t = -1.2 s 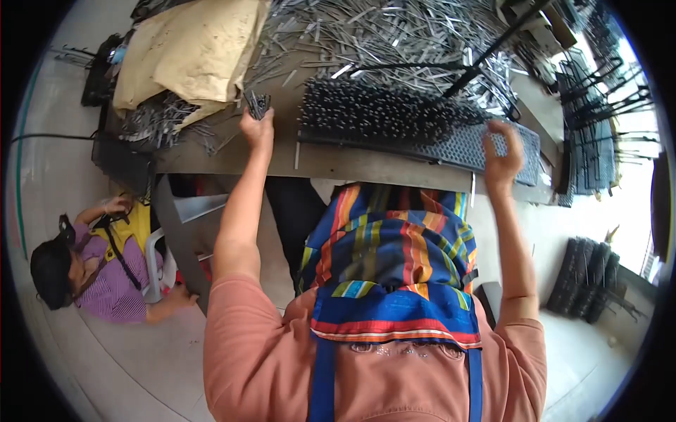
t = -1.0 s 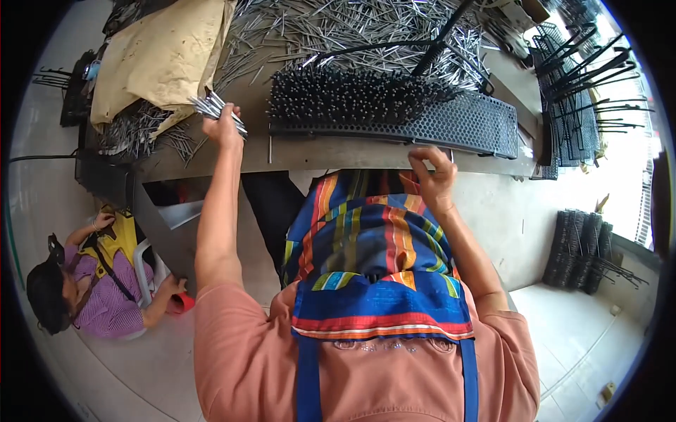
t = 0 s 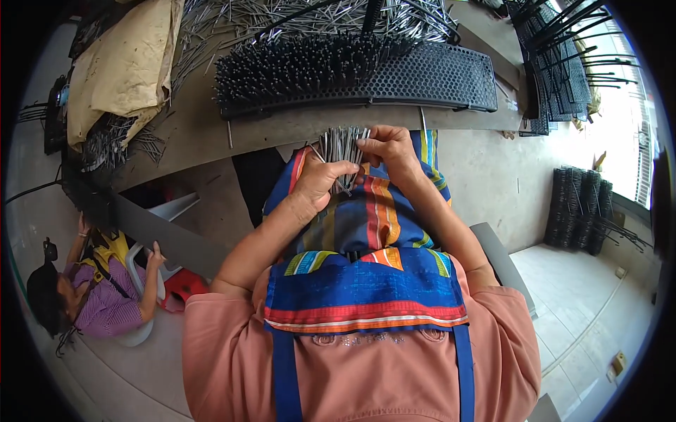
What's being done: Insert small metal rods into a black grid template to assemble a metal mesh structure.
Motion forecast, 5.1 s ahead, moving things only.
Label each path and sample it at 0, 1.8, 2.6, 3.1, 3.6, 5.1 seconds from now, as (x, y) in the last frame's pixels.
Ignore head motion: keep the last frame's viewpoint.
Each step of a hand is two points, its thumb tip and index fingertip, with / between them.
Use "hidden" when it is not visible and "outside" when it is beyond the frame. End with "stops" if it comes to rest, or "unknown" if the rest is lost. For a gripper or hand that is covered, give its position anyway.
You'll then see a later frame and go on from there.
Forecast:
bundle of thin metal rods: (342, 154) (317, 138) (326, 134) stops
left hand: (356, 169)/(358, 149) (335, 146)/(332, 136) (342, 148)/(341, 127) stops
right hand: (359, 142)/(369, 150) (331, 86)/(325, 81) (349, 120)/(351, 121) (363, 83)/(360, 78) (346, 85)/(342, 76) (340, 88)/(335, 80)

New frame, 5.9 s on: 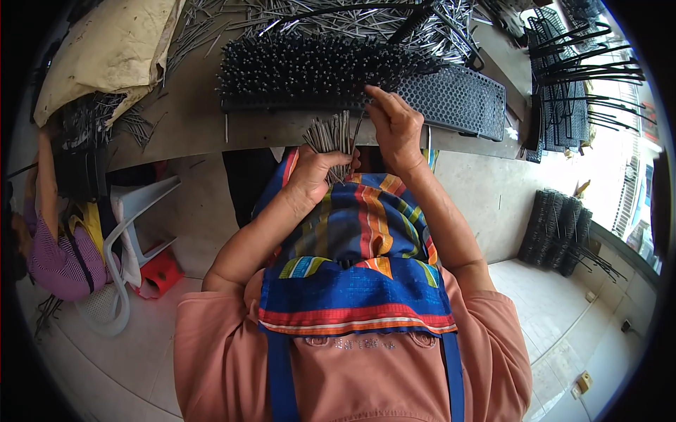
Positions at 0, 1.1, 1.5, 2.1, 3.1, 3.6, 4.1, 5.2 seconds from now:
bundle of thin metal rods: (333, 140) (349, 138) (349, 139) (347, 139) (342, 140) (342, 139) (342, 135) (333, 147)
left hand: (349, 159)/(351, 142) (367, 151)/(364, 143) (364, 152)/(363, 148) (362, 153)/(363, 145) (358, 154)/(358, 143) (358, 151)/(359, 144) (359, 150)/(359, 138) (350, 162)/(351, 143)
right hand: (368, 107)/(367, 95) (419, 99)/(418, 98) (395, 100)/(399, 95) (397, 98)/(399, 91) (394, 97)/(392, 92) (385, 100)/(385, 93) (382, 98)/(384, 91) (355, 132)/(356, 128)

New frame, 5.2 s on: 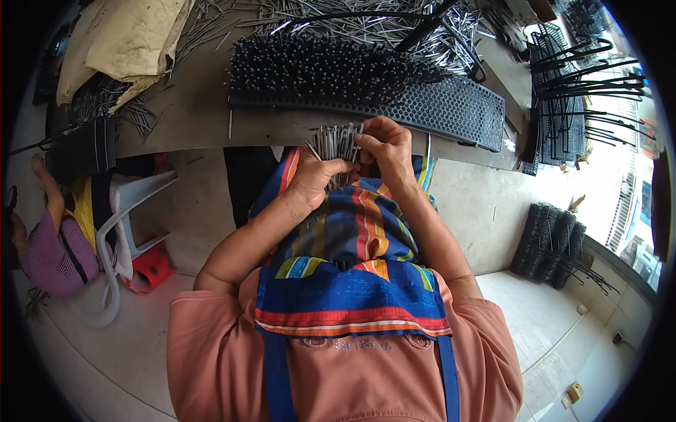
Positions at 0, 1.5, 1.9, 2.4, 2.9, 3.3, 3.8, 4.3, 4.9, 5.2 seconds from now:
bundle of thin metal rods: (337, 149) (350, 143) (319, 137) (287, 117) (271, 120) (356, 143) (428, 152) (407, 156) (411, 130) (414, 127)
black perforated grid template: (370, 87) (370, 87) (370, 87) (371, 88) (365, 99) (375, 100) stops
small pinch of metal rods: hidden hidden hidden hidden hidden hidden hidden (445, 152) (449, 85) (445, 86)
left hand: (352, 164)/(354, 146) (367, 157)/(367, 149) (338, 145)/(337, 135) (308, 119)/(303, 109) (290, 122)/(286, 113) (376, 153)/(373, 137) (437, 165)/(441, 150) (417, 168)/(422, 153) (425, 144)/(424, 136) (428, 141)/(427, 133)
right hand: (359, 136)/(360, 132) (410, 107)/(413, 105) (396, 106)/(398, 100) (488, 125)/(505, 126) (472, 139)/(477, 152) (467, 138)/(476, 128) (443, 145)/(444, 150) (453, 136)/(453, 140) (456, 88)/(458, 84) (453, 89)/(455, 85)

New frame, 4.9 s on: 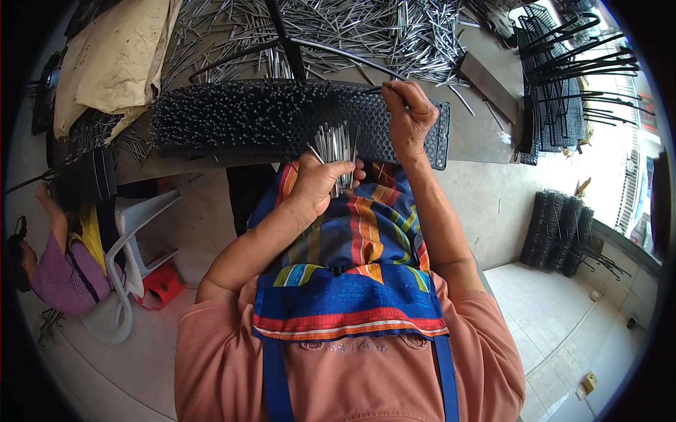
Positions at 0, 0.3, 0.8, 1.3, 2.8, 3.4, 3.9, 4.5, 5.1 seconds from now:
bundle of thin metal rods: (336, 152) (340, 148) (338, 144) (339, 146) (347, 143) (346, 142) (333, 144) (334, 142) (340, 142)
small pinch of metal rods: hidden hidden hidden (377, 135) (396, 95) hidden hidden hidden hidden
left hand: (353, 166)/(354, 155) (357, 162)/(358, 151) (355, 157)/(357, 147) (360, 157)/(360, 147) (362, 155)/(364, 143) (364, 153)/(365, 142) (351, 153)/(354, 144) (351, 153)/(353, 144) (360, 154)/(361, 141)
right hand: (387, 91)/(388, 86) (383, 93)/(385, 88) (373, 93)/(377, 86) (389, 118)/(391, 122) (408, 93)/(410, 91) (388, 111)/(391, 110) (384, 93)/(387, 91) (368, 95)/(372, 88) (364, 128)/(367, 132)

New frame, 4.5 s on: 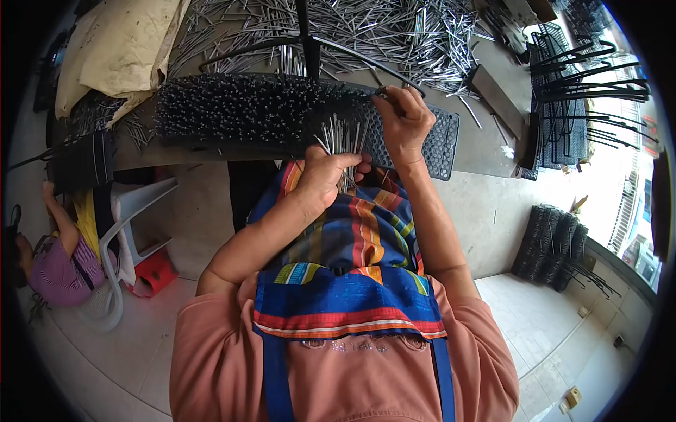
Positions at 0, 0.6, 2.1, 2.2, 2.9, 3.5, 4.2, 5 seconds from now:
bundle of thin metal rods: (342, 145) (350, 145) (341, 152) (341, 152) (345, 150) (343, 152) (344, 189) (344, 154)
small pinch of metal rods: hidden hidden hidden hidden hidden (385, 147) (412, 105) (408, 106)
left hand: (360, 157)/(362, 148) (369, 159)/(370, 146) (356, 167)/(358, 160) (356, 167)/(358, 159) (360, 163)/(363, 156) (366, 159)/(368, 152) (352, 204)/(360, 195) (359, 166)/(361, 157)
right hand: (382, 99)/(386, 93) (375, 132)/(377, 137) (395, 104)/(399, 100) (394, 104)/(397, 100) (396, 95)/(399, 90) (397, 130)/(396, 135) (426, 106)/(425, 102) (423, 110)/(422, 103)

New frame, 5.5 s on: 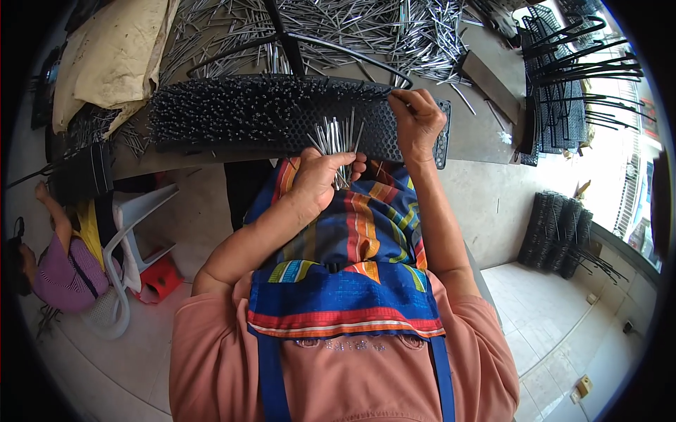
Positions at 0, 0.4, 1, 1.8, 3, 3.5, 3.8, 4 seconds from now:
bundle of thin metal rods: (338, 145) (338, 143) (327, 151) (325, 143) (335, 184) (329, 152) (338, 146) (325, 149)
small pinch of metal rods: hidden hidden (365, 141) (355, 92) (380, 95) (370, 95) hidden hidden
left hand: (354, 155)/(357, 152) (352, 154)/(355, 148) (350, 162)/(353, 151) (343, 149)/(344, 143) (342, 193)/(350, 188) (344, 161)/(346, 156) (355, 154)/(359, 146) (345, 153)/(349, 147)
right hand: (396, 100)/(398, 93) (394, 96)/(398, 91) (372, 123)/(374, 131) (363, 94)/(364, 88) (393, 94)/(396, 91) (380, 96)/(383, 93) (357, 139)/(361, 143) (383, 119)/(382, 123)

